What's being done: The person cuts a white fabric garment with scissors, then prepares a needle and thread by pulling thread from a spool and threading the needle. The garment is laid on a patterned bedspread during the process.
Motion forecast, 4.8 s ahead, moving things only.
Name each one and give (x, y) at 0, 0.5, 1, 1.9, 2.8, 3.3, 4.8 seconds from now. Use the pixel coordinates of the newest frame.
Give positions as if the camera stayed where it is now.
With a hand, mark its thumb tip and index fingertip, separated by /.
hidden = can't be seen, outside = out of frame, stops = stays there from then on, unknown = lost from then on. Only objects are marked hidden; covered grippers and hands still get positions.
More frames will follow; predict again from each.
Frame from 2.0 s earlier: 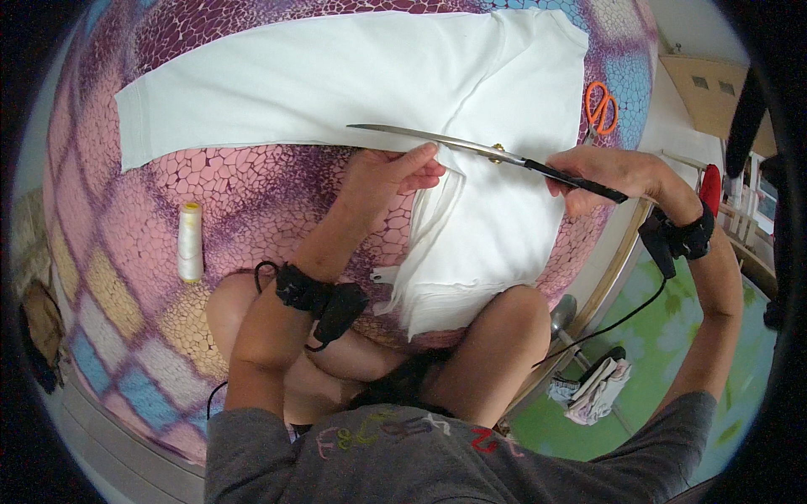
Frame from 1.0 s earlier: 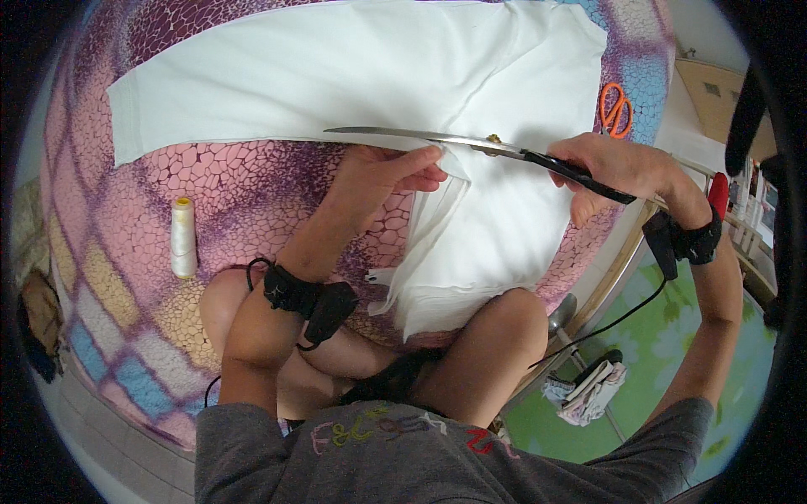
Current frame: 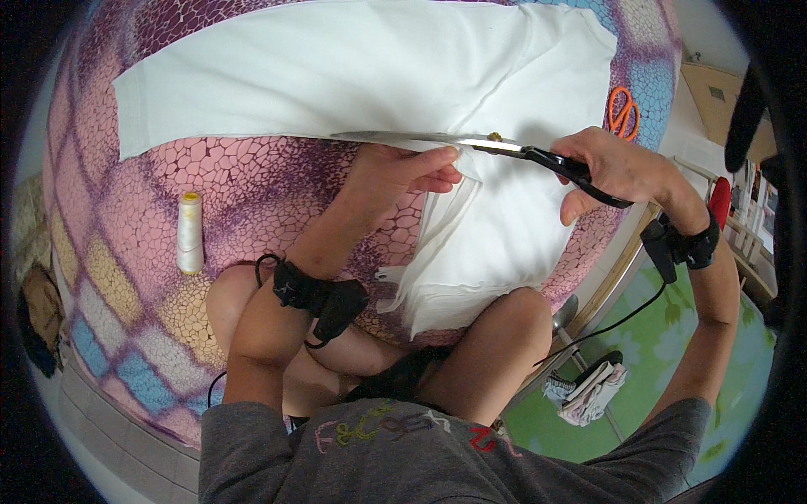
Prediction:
large black-handled scissors: (494, 145) (484, 142) (486, 143) (475, 141) (467, 137) (454, 132) (458, 132)
white long-sleeved garment: (444, 91) (442, 89) (439, 86) (427, 84) (425, 82) (423, 81) (418, 80)
narrow white fabric strip: (441, 224) (443, 224) (452, 218) (464, 201) (469, 192) (471, 184) (471, 181)
left hand: (449, 154)/(450, 154) (452, 154)/(455, 157) (391, 140)/(396, 143) (386, 140)/(395, 143) (388, 139)/(395, 143) (388, 138)/(396, 141) (354, 126)/(363, 129)
right hand: (557, 227)/(580, 183) (552, 223)/(568, 176) (555, 226)/(569, 184) (550, 204)/(569, 179) (544, 205)/(559, 176) (525, 194)/(549, 166) (537, 196)/(550, 174)

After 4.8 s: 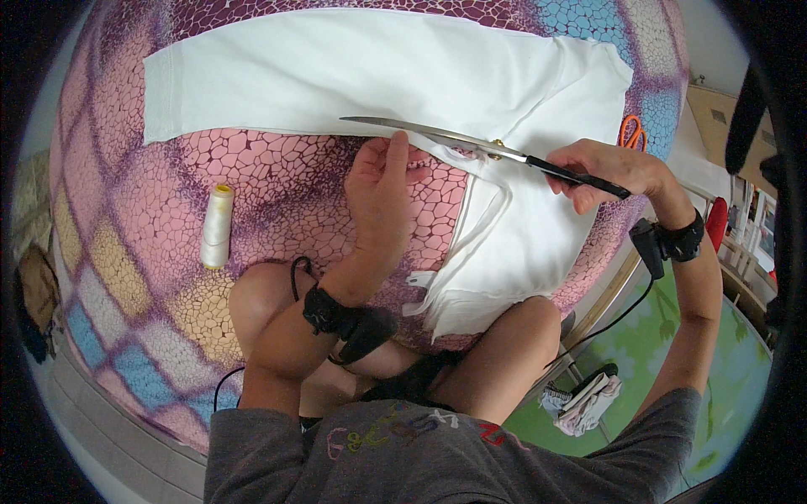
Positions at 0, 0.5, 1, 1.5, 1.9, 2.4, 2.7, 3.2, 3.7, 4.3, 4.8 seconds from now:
large black-handled scissors: (496, 150) (480, 150) (481, 147) (476, 146) (475, 142) (466, 141) (461, 137) (452, 141) (453, 142) (453, 139) (446, 134)
white long-sleeved garment: (463, 98) (461, 97) (460, 96) (457, 95) (456, 95) (454, 94) (452, 92) (451, 92) (454, 92) (447, 89) (443, 88)
narrow white fabric strip: (504, 195) (503, 195) (503, 193) (502, 190) (499, 188) (501, 187) (499, 186) (497, 185) (498, 186) (493, 184) (490, 182)
left hand: (400, 136)/(407, 139) (403, 140)/(411, 140) (401, 140)/(412, 138) (408, 139)/(418, 139) (405, 136)/(417, 139) (412, 141)/(421, 145) (411, 139)/(421, 146) (389, 133)/(404, 138) (370, 132)/(385, 134) (370, 133)/(380, 131) (374, 135)/(387, 136)
right hand: (565, 213)/(571, 193) (551, 225)/(550, 190) (547, 216)/(560, 181) (551, 211)/(556, 187) (552, 213)/(553, 182) (546, 217)/(547, 180) (530, 197)/(551, 175) (531, 212)/(529, 182) (532, 214)/(530, 184) (520, 213)/(542, 179) (521, 208)/(537, 173)

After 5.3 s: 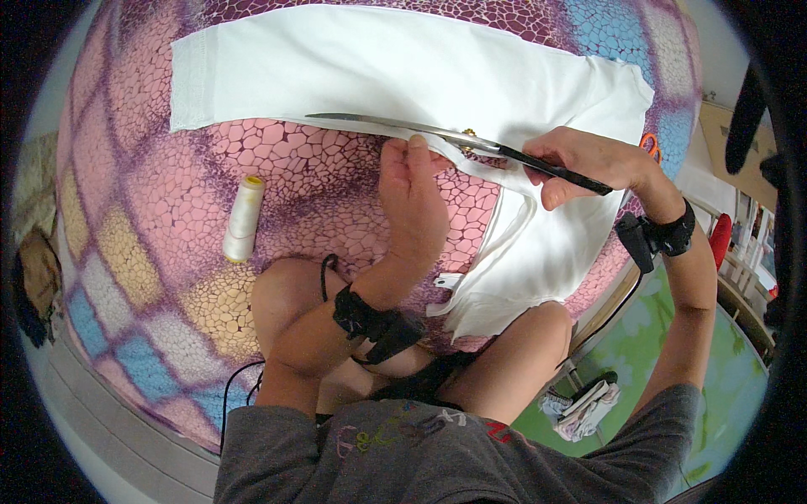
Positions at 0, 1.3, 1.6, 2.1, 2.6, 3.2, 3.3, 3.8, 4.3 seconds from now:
narrow white fabric strip: (522, 189) (507, 182) (508, 181) (507, 181) (504, 180) (495, 176) stops
left hand: (417, 136)/(431, 140) (347, 123)/(370, 115) (348, 111)/(362, 113) (368, 123)/(364, 111) (350, 124)/(345, 127) (327, 119)/(336, 117) (332, 119)/(336, 118) (328, 124)/(331, 123) (324, 116)/(331, 116)
right hand: (538, 212)/(552, 184) (542, 207)/(552, 187) (542, 201)/(553, 189) (542, 211)/(548, 186) (527, 208)/(544, 190) stops

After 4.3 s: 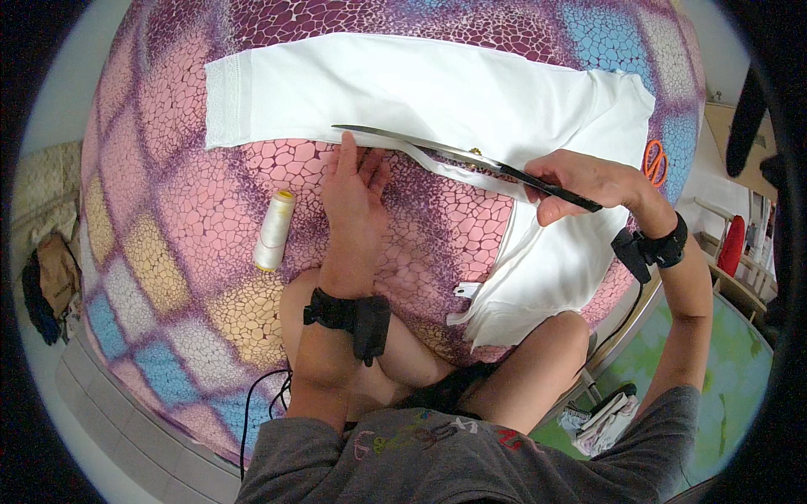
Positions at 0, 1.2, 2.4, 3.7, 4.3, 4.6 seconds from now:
large black-handled scissors: (475, 159) (470, 155) (462, 151) (446, 143) (457, 142) (450, 146)
white long-sleeved garment: (504, 117) (494, 113) (481, 111) (476, 106) stops
narrow white fabric strip: (509, 189) (501, 187) (493, 185) (485, 182) stops
left hand: (350, 137)/(356, 137) (377, 144)/(363, 137) (382, 144)/(368, 135) (343, 140)/(354, 138) stops
right hand: (534, 223)/(551, 205) (536, 223)/(554, 199) (524, 219)/(548, 192) (512, 211)/(532, 180) (518, 210)/(546, 178) (519, 219)/(535, 184)

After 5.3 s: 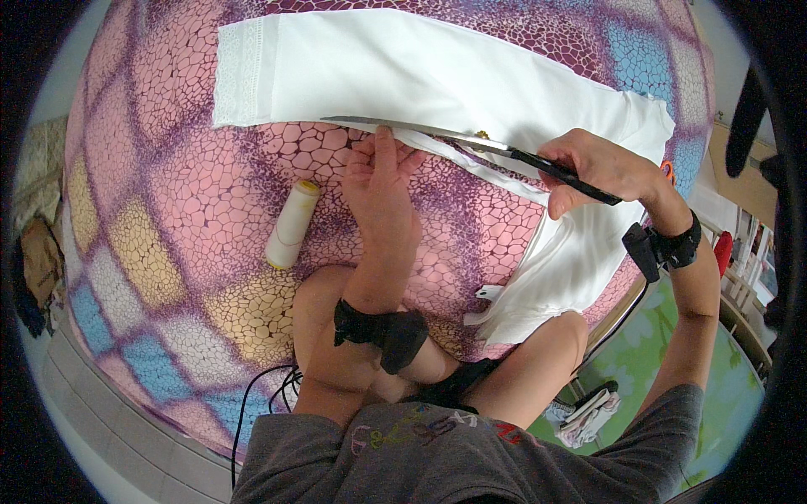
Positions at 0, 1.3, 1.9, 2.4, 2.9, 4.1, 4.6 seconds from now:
large black-handled scissors: (482, 144) (464, 139) (465, 136) (463, 135) (441, 132) stops
white long-sleeved garment: (517, 108) (516, 106) (514, 104) (512, 104) (512, 100) (505, 96) (505, 97)
narrow white fabric strip: (517, 188) (504, 181) (502, 181) (499, 181) (495, 178) (488, 175) (488, 176)
left hand: (381, 128)/(395, 133) (339, 120)/(351, 114) (366, 128)/(375, 121) (363, 130)/(371, 129) stops
right hand: (543, 219)/(566, 192) (529, 210)/(550, 191) (529, 209)/(551, 186) (528, 206)/(556, 183) (511, 206)/(534, 180) (508, 197)/(543, 172) (514, 207)/(533, 180)

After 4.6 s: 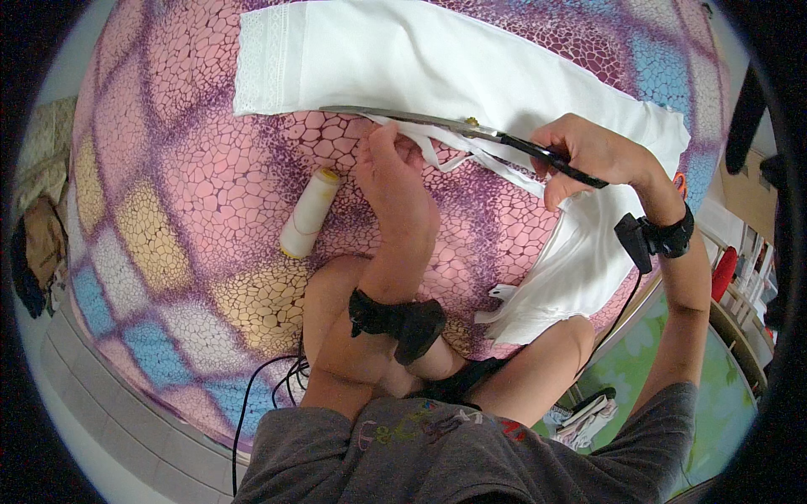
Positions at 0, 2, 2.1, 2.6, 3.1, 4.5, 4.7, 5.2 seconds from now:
large black-handled scissors: (472, 130) (638, 253) (644, 271) (637, 289) stops
white long-sleeved garment: (527, 97) (602, 243) stops
narrow white fabric strip: (511, 175) (522, 280) (535, 372) (566, 409) (681, 489) (576, 503) (540, 491) (473, 479)
left hand: (388, 126)/(395, 123) (419, 203)/(412, 175) (550, 421)/(540, 375) unknown
right hand: (537, 208)/(555, 183) (607, 272)/(614, 274) (610, 283)/(619, 282) (513, 348)/(514, 329) outside outside (524, 489)/(532, 491) (477, 481)/(477, 482)

